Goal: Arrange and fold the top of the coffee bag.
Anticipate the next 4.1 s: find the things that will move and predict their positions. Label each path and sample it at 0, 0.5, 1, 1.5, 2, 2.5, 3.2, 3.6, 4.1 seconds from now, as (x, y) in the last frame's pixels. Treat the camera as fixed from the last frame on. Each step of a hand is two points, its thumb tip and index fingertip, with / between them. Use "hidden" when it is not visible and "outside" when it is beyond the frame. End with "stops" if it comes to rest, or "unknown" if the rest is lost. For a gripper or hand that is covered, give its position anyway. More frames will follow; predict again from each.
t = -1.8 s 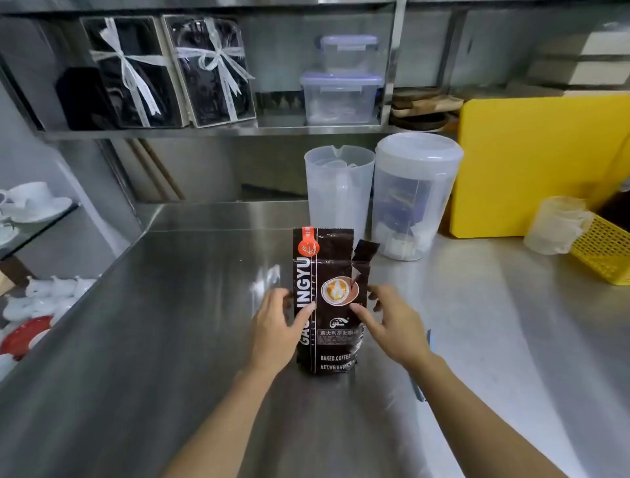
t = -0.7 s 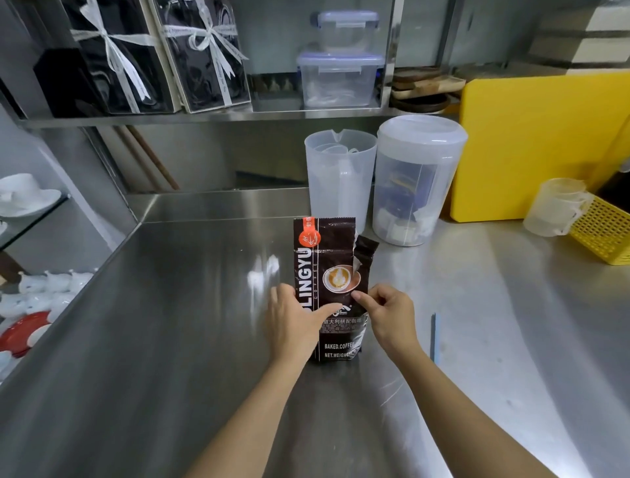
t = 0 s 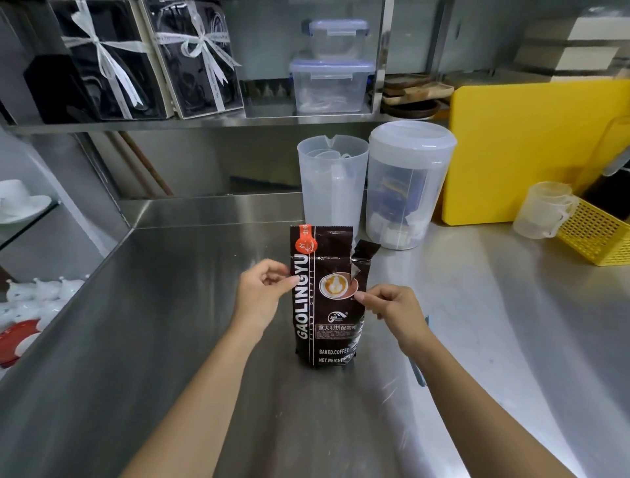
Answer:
dark brown coffee bag: (328, 297) (324, 299) (322, 293) (318, 295) (310, 300) (309, 303) (308, 300) (319, 303) (324, 298)
left hand: (299, 278)/(294, 274) (300, 271)/(298, 264) (356, 337)/(323, 346) (316, 326)/(307, 342) (308, 331)/(296, 353) (298, 327)/(292, 334) (305, 326)/(296, 346) (321, 295)/(313, 310) (300, 265)/(292, 259)
right hand: (353, 294)/(361, 306) (358, 306)/(374, 300) (350, 309)/(358, 309) (337, 312)/(355, 323) (326, 334)/(344, 325) (305, 351)/(336, 312) (315, 326)/(342, 326) (343, 305)/(352, 315) (357, 285)/(350, 282)

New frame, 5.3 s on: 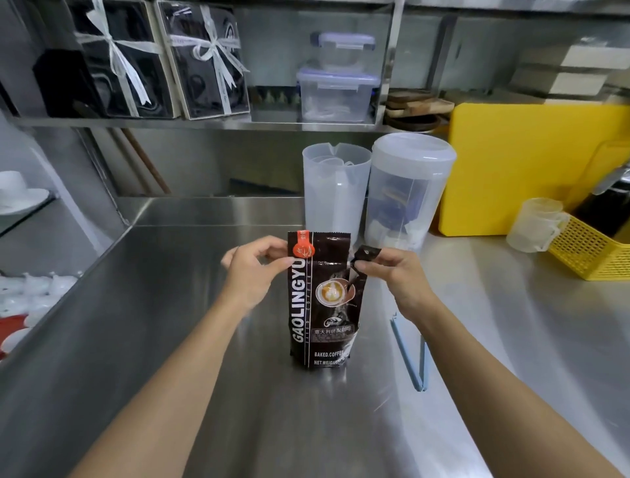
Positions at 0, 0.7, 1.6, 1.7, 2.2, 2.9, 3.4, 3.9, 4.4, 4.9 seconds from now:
dark brown coffee bag: (325, 301) (328, 321) (328, 326) (328, 325) (328, 323) (324, 319) (325, 318) (325, 316) stops
left hand: (300, 255)/(299, 247) (311, 275)/(299, 276) (339, 269)/(337, 272) (336, 272)/(329, 280) (314, 272)/(310, 281) (314, 263)/(313, 258) (323, 263)/(321, 266) (335, 259)/(338, 257) (350, 257)/(349, 257) (350, 259)/(346, 259)
right hand: (355, 268)/(353, 263) (356, 281)/(352, 270) (351, 282)/(349, 279) (351, 282)/(349, 280) (351, 277)/(350, 275) (347, 271)/(346, 270) (348, 275)/(358, 274) (368, 271)/(362, 257) (363, 266)/(360, 256) (407, 310)/(421, 309)

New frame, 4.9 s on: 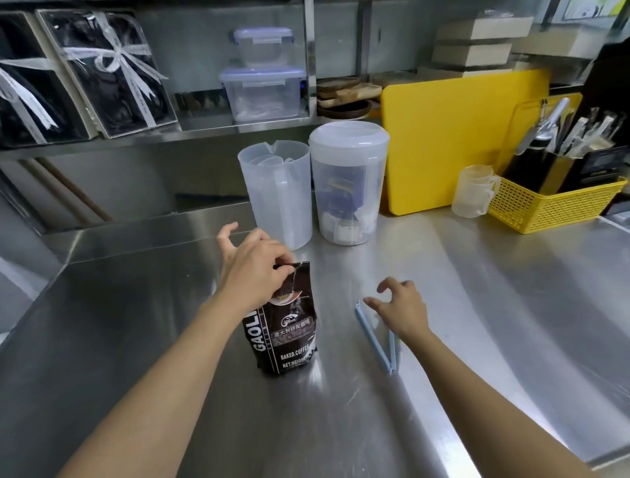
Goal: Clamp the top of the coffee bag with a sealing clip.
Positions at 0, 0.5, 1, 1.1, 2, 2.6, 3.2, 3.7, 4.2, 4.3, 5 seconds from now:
light blue sealing clip: (381, 340) (374, 318) (381, 282) (372, 281) (350, 261) (357, 284) (335, 278) (306, 283) (295, 284) (292, 286) (264, 287)
left hand: (295, 259)/(292, 259) (293, 256)/(291, 259) (293, 257)/(290, 258) (294, 256)/(290, 257) (293, 258)/(290, 263) (295, 261)/(292, 266) (294, 262)/(292, 264) (299, 262)/(297, 269) (292, 261)/(296, 263) (288, 259)/(293, 261) (258, 294)/(245, 278)
right hand: (364, 297)/(378, 293) (396, 333)/(390, 332) (386, 296)/(384, 298) (381, 292)/(379, 293) (357, 279)/(363, 279) (374, 287)/(367, 293) (349, 272)/(346, 281) (307, 293)/(304, 281) (288, 298)/(287, 279) (287, 297)/(285, 277) (276, 294)/(274, 273)

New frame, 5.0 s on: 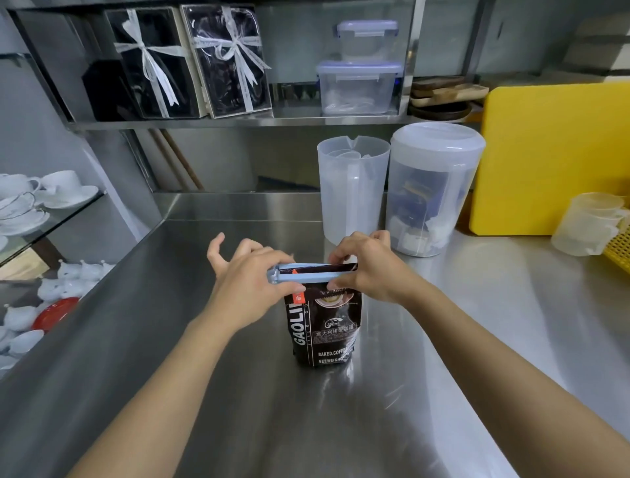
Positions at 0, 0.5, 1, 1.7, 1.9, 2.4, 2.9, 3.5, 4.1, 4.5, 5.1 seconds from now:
dark brown coffee bag: (324, 315) (320, 313) (319, 313) (315, 309) (317, 309) (317, 311) (315, 321) (315, 333) (317, 303) (315, 305) (308, 305)
light blue sealing clip: (312, 274) (312, 272) (310, 274) (306, 270) (311, 269) (314, 270) (316, 290) (312, 297) (313, 287) (314, 307) (314, 298)
left hand: (306, 280)/(297, 262) (303, 275)/(294, 264) (302, 277)/(289, 270) (294, 271)/(282, 264) (295, 270)/(282, 264) (301, 272)/(290, 263) (308, 289)/(292, 287) (310, 294)/(292, 295) (313, 291)/(296, 285) (305, 307)/(296, 302) (291, 298)/(283, 289)
right hand: (323, 284)/(325, 263) (333, 263)/(334, 265) (339, 257)/(339, 262) (338, 267)/(335, 251) (352, 271)/(354, 253) (347, 269)/(356, 265) (335, 291)/(336, 277) (323, 304)/(331, 291) (351, 292)/(337, 282) (329, 314)/(334, 299) (328, 303)/(330, 291)

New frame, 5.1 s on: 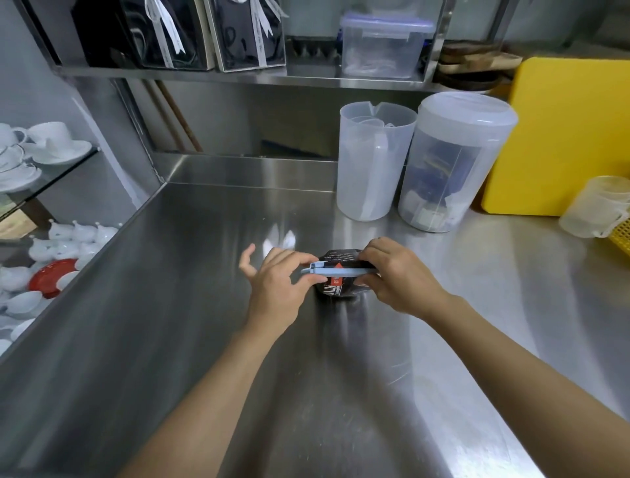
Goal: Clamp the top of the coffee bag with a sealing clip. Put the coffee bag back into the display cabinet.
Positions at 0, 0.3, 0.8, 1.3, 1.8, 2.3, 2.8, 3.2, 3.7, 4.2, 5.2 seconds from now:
dark brown coffee bag: (342, 277) (338, 276) (331, 279) (326, 277) (329, 274) (346, 266) (351, 282) (351, 280) (350, 277) (349, 273) (169, 312)
light blue sealing clip: (348, 270) (349, 267) (358, 273) (354, 272) (358, 273) (348, 256) (345, 238) (349, 233) (349, 231) (347, 224) (114, 225)
left hand: (326, 270)/(317, 260) (325, 264)/(317, 259) (323, 279)/(311, 273) (304, 269)/(300, 285) (303, 275)/(305, 293) (300, 254)/(301, 259) (328, 247)/(313, 225) (329, 255)/(327, 240) (334, 302)/(323, 275) (336, 311)/(319, 272) (182, 376)/(114, 338)
right hand: (361, 276)/(362, 264) (349, 280)/(349, 259) (348, 279)/(345, 268) (340, 277)/(339, 271) (337, 273)/(340, 272) (362, 263)/(368, 245) (357, 252)/(371, 240) (371, 263)/(374, 238) (375, 276)/(377, 270) (360, 309)/(378, 278) (215, 378)/(224, 277)

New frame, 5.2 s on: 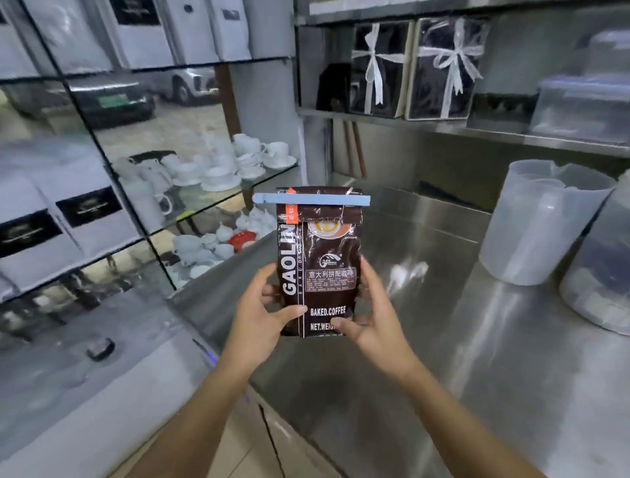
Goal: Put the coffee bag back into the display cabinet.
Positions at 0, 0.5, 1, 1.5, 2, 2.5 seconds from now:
dark brown coffee bag: (318, 262) outside hidden hidden hidden hidden
light blue sealing clip: (312, 199) outside hidden hidden hidden hidden
left hand: (308, 307)/(289, 261) outside unknown
right hand: (327, 318)/(357, 257) outside unknown

